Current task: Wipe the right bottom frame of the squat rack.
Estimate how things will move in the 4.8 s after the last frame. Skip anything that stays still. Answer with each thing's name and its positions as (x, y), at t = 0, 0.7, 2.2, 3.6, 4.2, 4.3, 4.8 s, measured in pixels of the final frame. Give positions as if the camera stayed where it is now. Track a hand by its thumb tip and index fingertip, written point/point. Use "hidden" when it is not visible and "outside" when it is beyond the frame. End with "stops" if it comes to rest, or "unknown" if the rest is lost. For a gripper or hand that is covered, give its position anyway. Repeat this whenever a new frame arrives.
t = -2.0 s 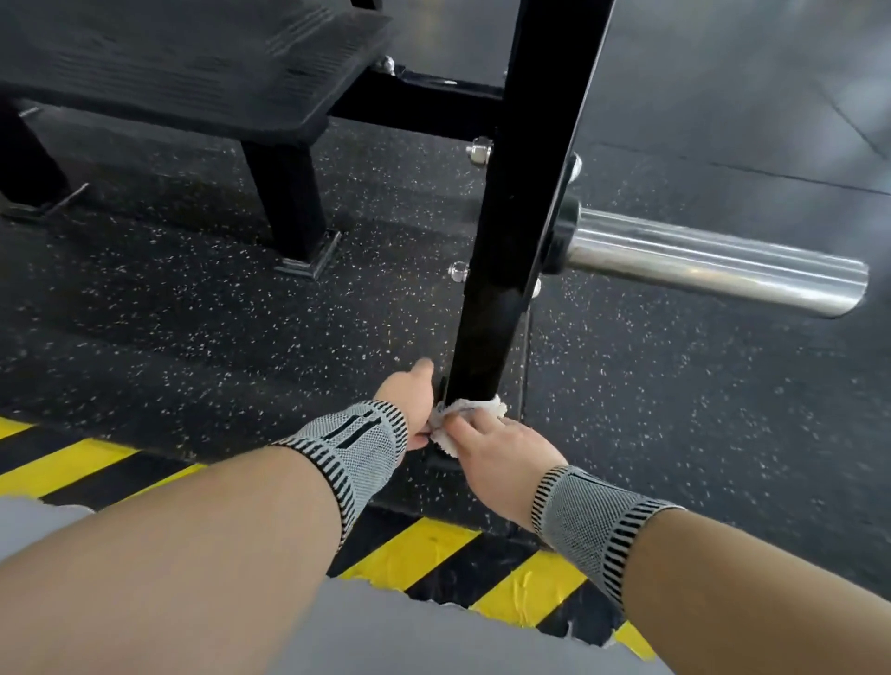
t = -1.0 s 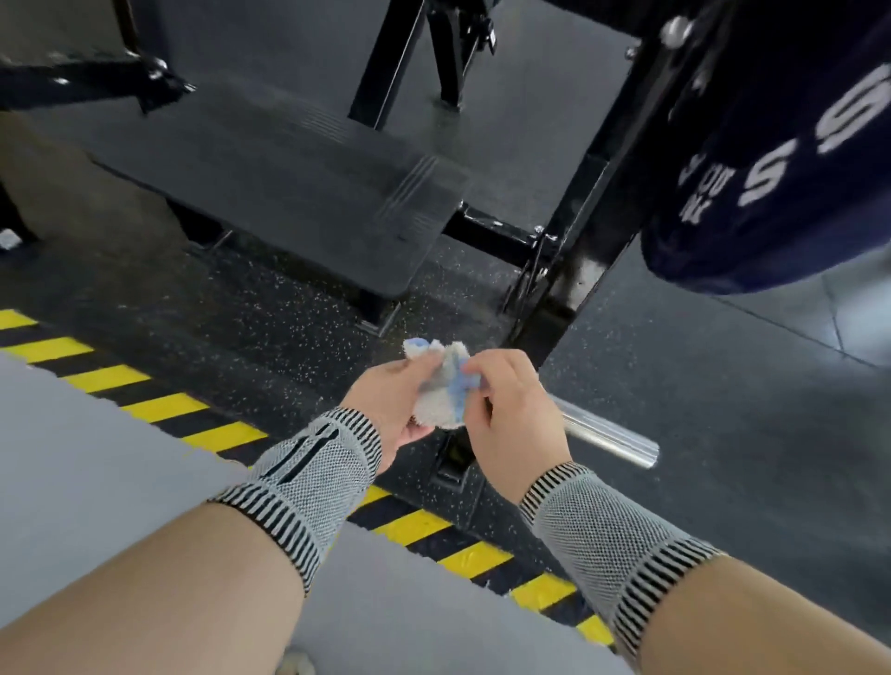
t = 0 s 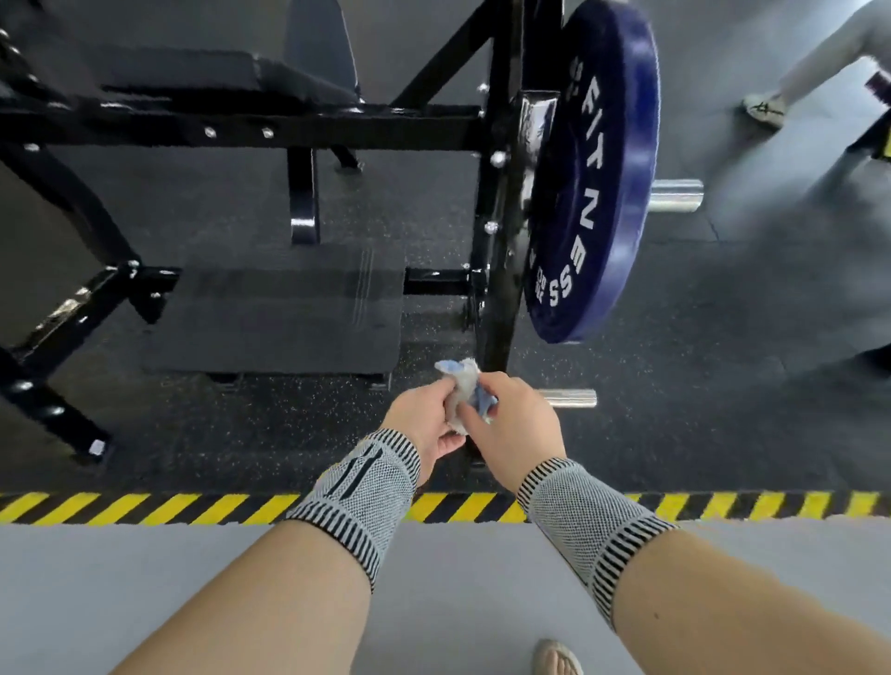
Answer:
white and blue cloth: (465, 391) (489, 343) (517, 341) (543, 186) (534, 47) (534, 28) outside
left hand: (452, 376)/(468, 384) (475, 322)/(488, 331) (507, 256)/(525, 263) (491, 94)/(551, 53) (462, 6)/outside (466, 9)/outside outside
right hand: (460, 397)/(468, 389) (490, 351)/(501, 344) (497, 337)/(516, 337) (525, 187)/(549, 191) (511, 81)/(528, 44) (513, 61)/(526, 27) outside

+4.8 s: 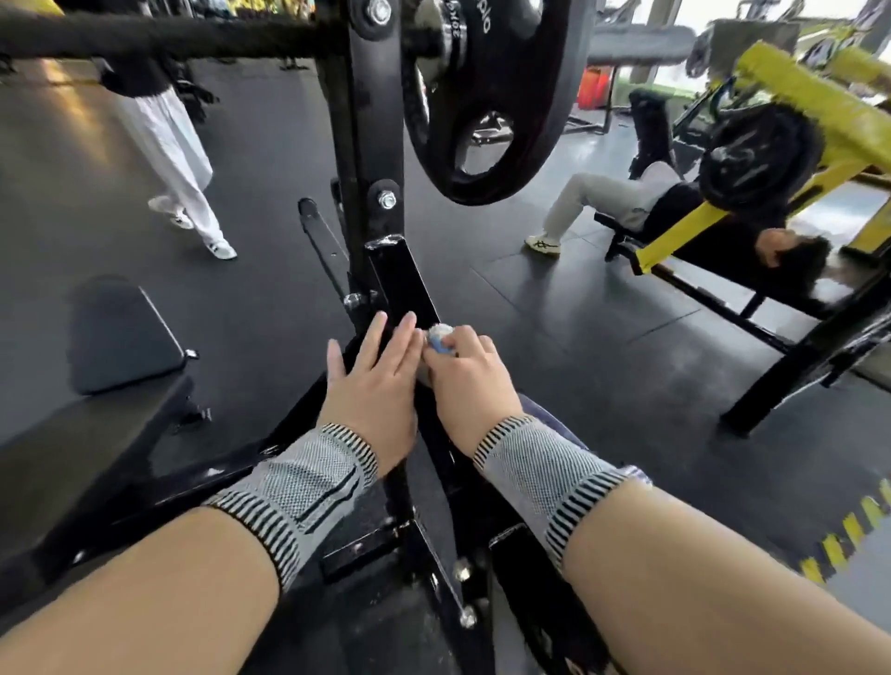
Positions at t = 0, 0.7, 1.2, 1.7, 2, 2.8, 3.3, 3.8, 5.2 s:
white and blue cloth: (439, 344) (456, 363) (427, 318) (417, 306) (420, 315) (411, 297) (412, 272) (416, 293) (432, 390)
left hand: (407, 393)/(413, 318) (414, 397)/(439, 324) (382, 367)/(406, 297) (379, 361)/(399, 285) (385, 364)/(406, 294) (390, 363)/(391, 307) (384, 305)/(403, 279) (383, 313)/(403, 288) (404, 439)/(413, 385)
right hand: (434, 366)/(417, 342) (451, 398)/(439, 360) (417, 344)/(414, 336) (414, 318)/(411, 317) (410, 321)/(413, 327) (436, 325)/(421, 309) (419, 285)/(412, 262) (414, 287)/(401, 283) (428, 383)/(432, 367)

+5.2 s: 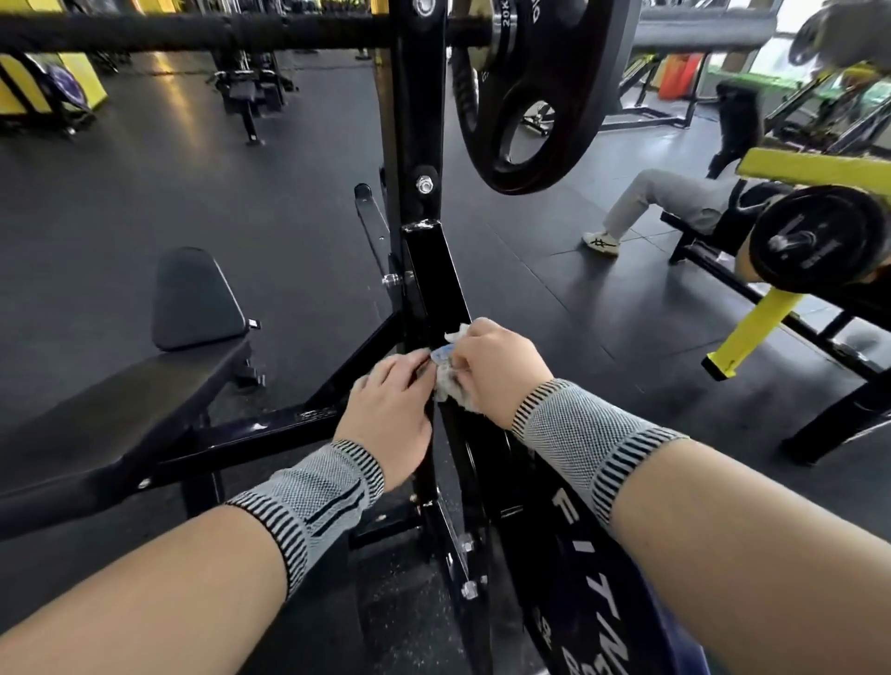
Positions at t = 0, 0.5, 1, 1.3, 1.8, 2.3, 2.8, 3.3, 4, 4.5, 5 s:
white and blue cloth: (450, 367) (447, 355) (434, 336) (448, 392) (371, 378) (331, 378) (336, 412) (338, 404) (367, 390) (393, 309) (414, 289)
left hand: (420, 410)/(434, 361) (430, 350)/(439, 316) (411, 322)/(426, 313) (426, 381)/(430, 372) (347, 297)/(353, 332) (313, 275)/(352, 316) (316, 340)/(348, 365) (317, 406)/(339, 366) (361, 351)/(366, 377) (414, 309)/(429, 306) (416, 308)/(431, 298)
right hand: (446, 360)/(453, 346) (449, 343)/(452, 345) (425, 322)/(439, 323) (452, 383)/(453, 387) (406, 347)/(410, 360) (375, 334)/(369, 313) (361, 377)/(358, 368) (380, 391)/(380, 358) (394, 378)/(364, 373) (461, 333)/(467, 308) (459, 326)/(462, 300)

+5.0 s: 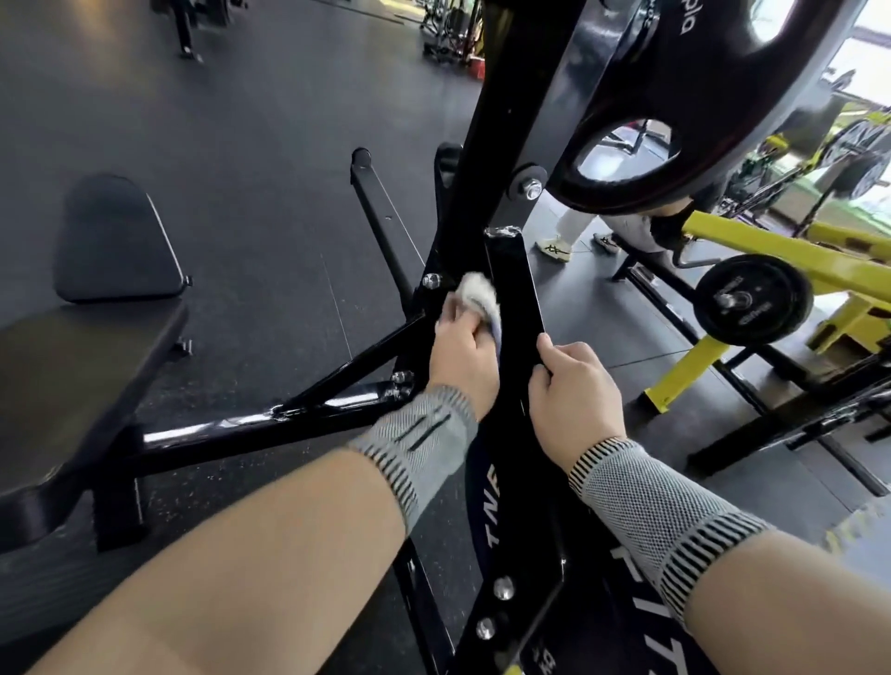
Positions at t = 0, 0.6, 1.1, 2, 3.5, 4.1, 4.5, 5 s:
white and blue cloth: (476, 302) (476, 308) (479, 304) (523, 347) (502, 307) (516, 356) (546, 480) (520, 351)
left hand: (480, 325)/(490, 315) (487, 327)/(493, 311) (503, 324)/(493, 302) (536, 393)/(549, 332) (530, 338)/(520, 281) (543, 388)/(529, 326) (562, 517)/(554, 448) (545, 382)/(531, 320)
right hand: (540, 358)/(537, 326) (552, 370)/(535, 330) (564, 370)/(535, 332) (613, 401)/(570, 377) (567, 339)/(536, 314) (584, 380)/(533, 347) (623, 508)/(585, 499) (579, 385)/(546, 350)

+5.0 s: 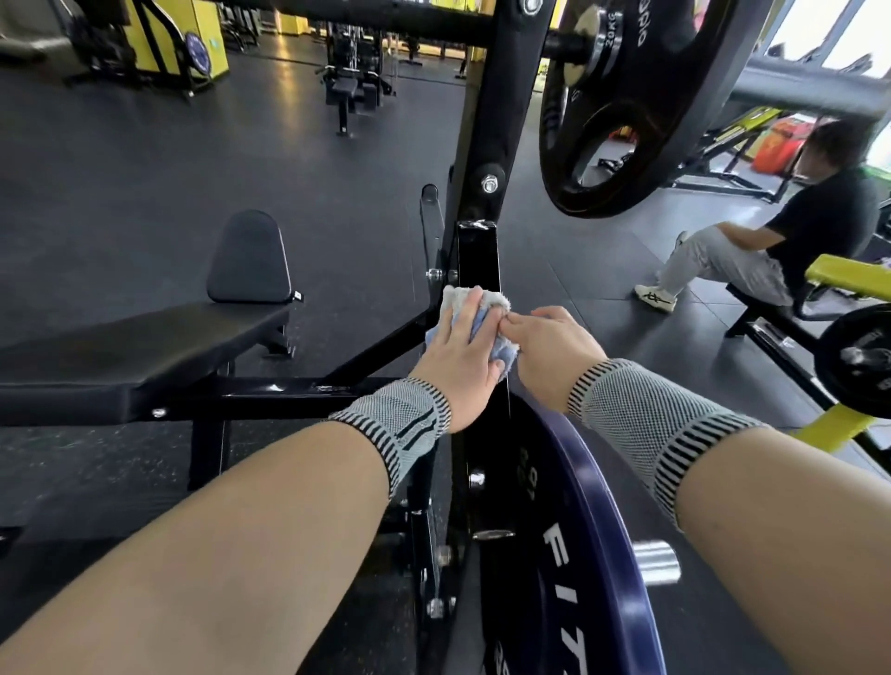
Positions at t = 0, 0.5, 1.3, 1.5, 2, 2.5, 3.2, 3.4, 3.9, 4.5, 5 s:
white and blue cloth: (473, 323) (464, 343) (454, 332) (452, 329) (442, 429) (437, 468) (434, 533) (446, 541) (440, 529) (454, 562) (444, 589)
left hand: (498, 357)/(492, 300) (455, 325)/(462, 295) (418, 347)/(452, 368) (404, 358)/(443, 384) (406, 392)/(443, 422) (401, 436)/(443, 461) (397, 521)/(440, 534) (394, 533)/(440, 542) (384, 561)/(428, 562) (392, 555)/(441, 570) (396, 526)/(427, 552)
right hand: (518, 355)/(499, 325) (459, 334)/(476, 325) (432, 360)/(443, 344) (435, 392)/(457, 374) (430, 456)/(448, 428) (431, 470)/(438, 443) (433, 554)/(443, 514) (439, 590)/(438, 525) (436, 572)/(446, 530) (431, 628)/(435, 564) (410, 626)/(417, 563)

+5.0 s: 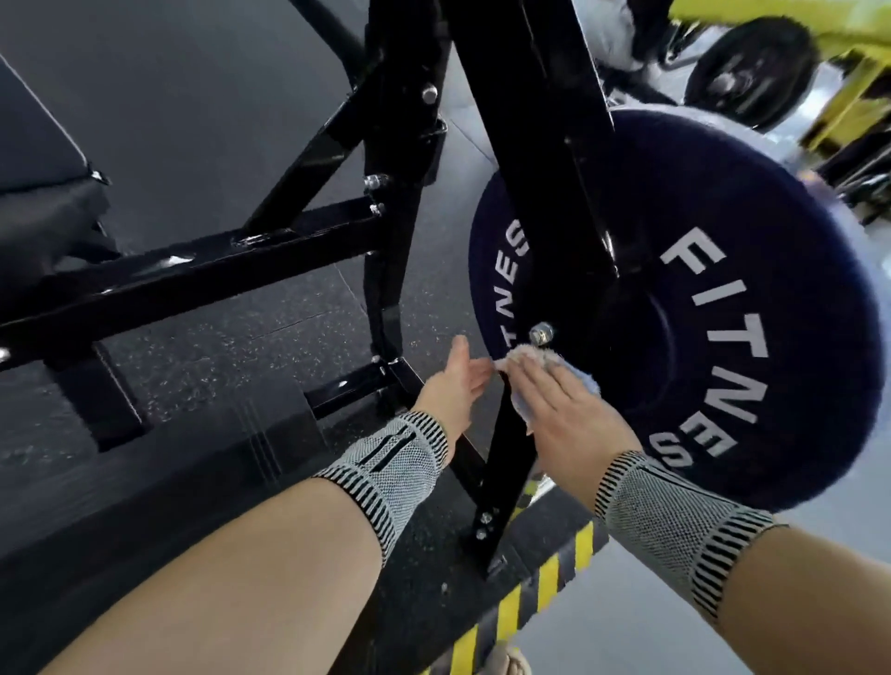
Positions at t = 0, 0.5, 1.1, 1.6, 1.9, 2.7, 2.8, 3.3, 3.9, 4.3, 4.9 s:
white and blue cloth: (543, 373) (536, 395) (501, 468) (498, 480) (503, 501) (493, 529) (495, 536) (483, 544) (478, 539) (425, 489) (368, 413)
left hand: (464, 338)/(493, 357) (479, 362)/(512, 379) (454, 433)/(490, 440) (455, 459)/(481, 469) (446, 460)/(470, 474) (468, 493)/(475, 508) (469, 496)/(476, 511) (472, 511)/(480, 520) (464, 504)/(476, 514) (410, 451)/(423, 452) (328, 414)/(345, 395)
right hand: (520, 422)/(502, 364) (514, 448)/(513, 405) (486, 507)/(491, 472) (485, 509)/(493, 484) (492, 531)/(497, 503) (477, 552)/(485, 536) (478, 555)/(484, 539) (474, 560)/(478, 553) (453, 562)/(462, 569) (425, 503)/(421, 486) (376, 416)/(370, 405)

